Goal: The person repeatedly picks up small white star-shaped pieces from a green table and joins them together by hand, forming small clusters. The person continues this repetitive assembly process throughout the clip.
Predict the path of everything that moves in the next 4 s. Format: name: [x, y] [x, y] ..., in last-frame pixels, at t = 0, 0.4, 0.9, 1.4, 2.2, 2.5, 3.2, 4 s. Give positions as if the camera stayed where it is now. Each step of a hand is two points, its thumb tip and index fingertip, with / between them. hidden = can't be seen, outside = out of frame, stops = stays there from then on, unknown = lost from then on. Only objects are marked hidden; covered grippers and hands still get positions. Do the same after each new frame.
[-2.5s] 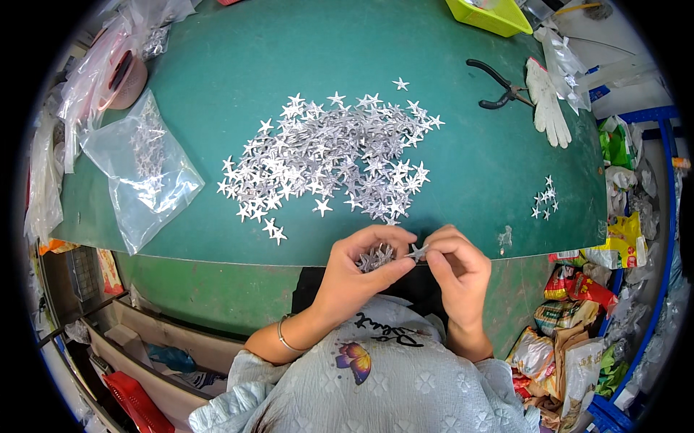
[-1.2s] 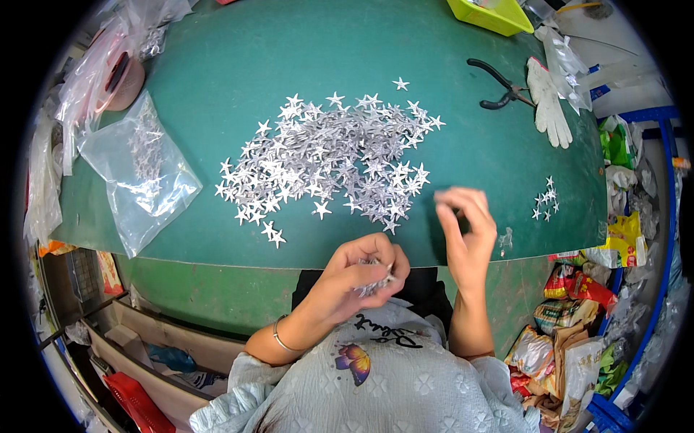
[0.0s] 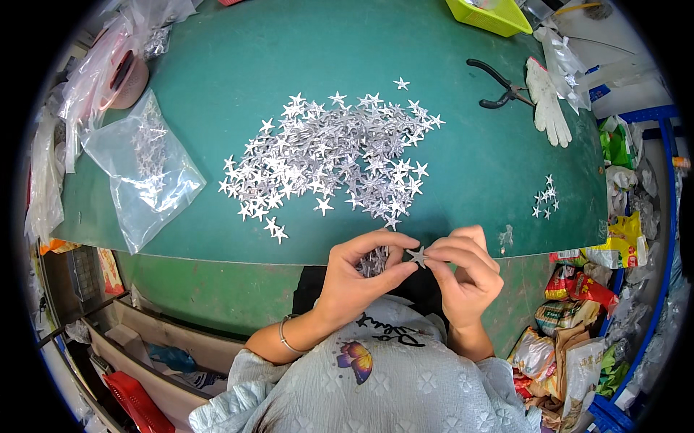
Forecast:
bunch of white stars: [373, 262] [374, 262] [366, 245] [365, 248] [375, 260] [375, 261] [377, 260] [378, 256]
white star piece: [421, 169] [421, 169] [421, 169] [431, 183] [422, 254] [423, 257] [418, 253] [400, 244]
left hand: [412, 270]/[413, 246] [412, 270]/[414, 246] [389, 234]/[393, 240] [382, 232]/[395, 222] [405, 257]/[411, 249] [406, 257]/[412, 252] [404, 254]/[415, 247] [390, 231]/[403, 237]
right hand: [424, 259]/[430, 251] [423, 258]/[429, 250] [429, 214]/[431, 204] [436, 196]/[443, 181] [428, 263]/[427, 239] [431, 265]/[427, 247] [426, 251]/[424, 254] [434, 211]/[437, 200]

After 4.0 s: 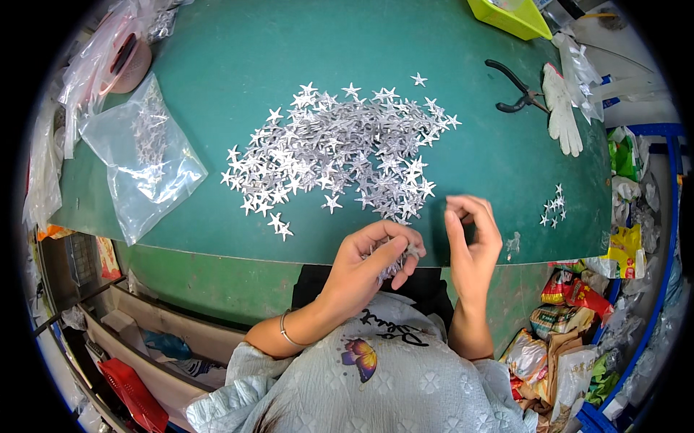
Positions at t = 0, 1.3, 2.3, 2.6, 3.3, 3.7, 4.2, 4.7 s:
bunch of white stars: [388, 260] [380, 263] [379, 271] [377, 263] [377, 266] [376, 266] [382, 265] [378, 251]
white star piece: [427, 188] [427, 257] [394, 265] hidden hidden hidden hidden hidden
white star piece: hidden hidden hidden [422, 207] [426, 261] [419, 264] [401, 262] hidden
white star piece: hidden [427, 188] [427, 188] [427, 188] [427, 188] [427, 188] [430, 187] [430, 243]
left hand: [402, 235]/[414, 242] [416, 267]/[422, 247] [384, 255]/[397, 253] [383, 231]/[399, 246] [415, 275]/[420, 251] [407, 265]/[406, 265] [395, 254]/[405, 249] [402, 247]/[411, 244]
right hand: [446, 215]/[450, 204] [431, 261]/[446, 249] [431, 208]/[433, 193] [433, 212]/[439, 206] [429, 266]/[438, 257] [419, 265]/[429, 255] [436, 196]/[442, 188] [438, 242]/[437, 242]

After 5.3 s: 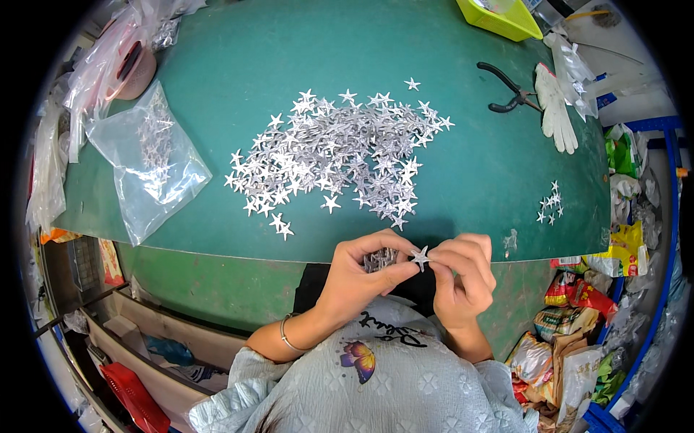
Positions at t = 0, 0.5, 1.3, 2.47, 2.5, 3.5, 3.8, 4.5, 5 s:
white star piece: hidden hidden [411, 200] [421, 265] [421, 265] hidden hidden hidden hidden
white star piece: hidden hidden hidden [410, 190] [410, 190] [421, 197] [421, 237] [416, 254] [420, 259]
left hand: [412, 266]/[414, 255] [417, 278]/[417, 256] [385, 245]/[391, 239] [415, 274]/[417, 250] [416, 275]/[418, 251] [384, 253]/[396, 253] [402, 254]/[402, 235] [405, 262]/[411, 245] [411, 263]/[423, 248]
right hand: [427, 258]/[434, 250] [429, 260]/[434, 254] [422, 201]/[426, 196] [425, 262]/[433, 255] [425, 263]/[433, 255] [429, 205]/[434, 198] [431, 241]/[436, 233] [422, 263]/[426, 248] [418, 266]/[427, 250]

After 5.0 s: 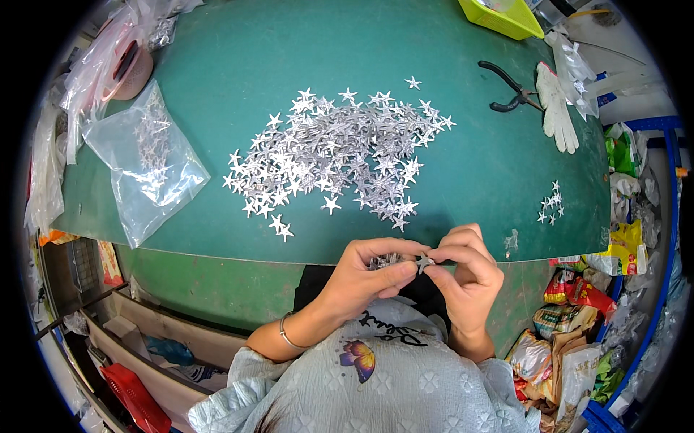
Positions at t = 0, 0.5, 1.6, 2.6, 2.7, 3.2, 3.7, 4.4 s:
bunch of white stars: [386, 262] [380, 265] [375, 275] [373, 265] [370, 261] [369, 251] [373, 264] [378, 266]
white star piece: hidden hidden [409, 206] [414, 207] [427, 206] [421, 233] [417, 257] [409, 261]
left hand: [413, 265]/[425, 249] [414, 271]/[421, 248] [411, 274]/[416, 249] [383, 244]/[396, 238] [383, 243]/[399, 238] [398, 250]/[403, 233] [407, 269]/[410, 253] [406, 266]/[404, 266]
right hand: [420, 267]/[429, 252] [425, 267]/[431, 256] [424, 268]/[434, 256] [424, 219]/[430, 211] [433, 218]/[438, 212] [429, 239]/[434, 230] [421, 261]/[427, 249] [415, 264]/[419, 255]

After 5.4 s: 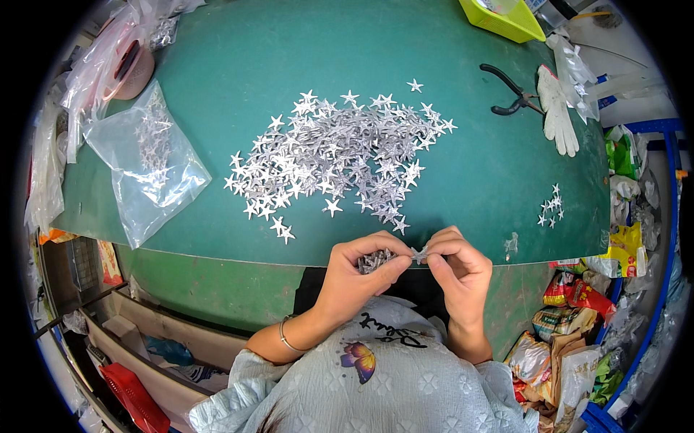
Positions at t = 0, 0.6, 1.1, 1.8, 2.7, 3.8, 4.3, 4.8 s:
bunch of white stars: [374, 261] [378, 261] [365, 267] [371, 270] [368, 253] [379, 269] [353, 258] [365, 256]
white star piece: [401, 225] [401, 225] [401, 225] [430, 234] [410, 247] hidden hidden hidden
white star piece: hidden hidden hidden hidden hidden [394, 211] [390, 208] [406, 247]
left hand: [405, 259]/[409, 256] [406, 266]/[410, 255] [384, 269]/[381, 273] [386, 248]/[388, 254] [396, 246]/[399, 251] [393, 257]/[402, 259] [362, 237]/[377, 229] [396, 263]/[398, 233]
right hand: [425, 257]/[428, 255] [424, 261]/[429, 257] [412, 241]/[420, 227] [433, 243]/[431, 239] [418, 263]/[423, 242] [411, 259]/[415, 249] [394, 214]/[396, 202] [410, 251]/[408, 247]

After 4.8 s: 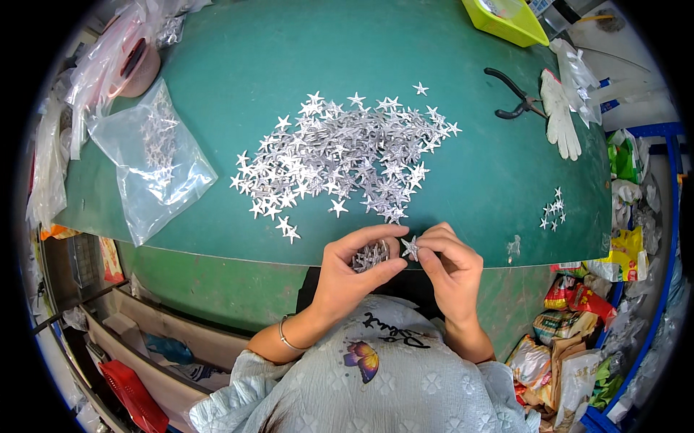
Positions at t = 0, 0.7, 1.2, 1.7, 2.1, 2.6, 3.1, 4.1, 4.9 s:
bunch of white stars: [370, 257] [361, 248] [205, 244] [153, 174] hidden hidden hidden hidden hidden
white star piece: [411, 248] [384, 245] hidden hidden hidden hidden hidden hidden hidden
white star piece: hidden hidden hidden hidden hidden hidden hidden [449, 207] [435, 243]
left hand: [401, 263]/[403, 234] [376, 247]/[377, 245] [196, 220]/[195, 217] [146, 168]/[138, 156] [164, 196]/[148, 182] [334, 193]/[331, 160] [326, 198]/[328, 170] [385, 241]/[391, 213] [419, 244]/[427, 241]
right hand: [415, 251]/[413, 248] [413, 251]/[419, 244] [410, 246]/[410, 245] [409, 248]/[408, 246] [421, 201]/[431, 172] [381, 195]/[373, 168] [425, 205]/[430, 183] [450, 211]/[448, 197] [430, 252]/[438, 237]

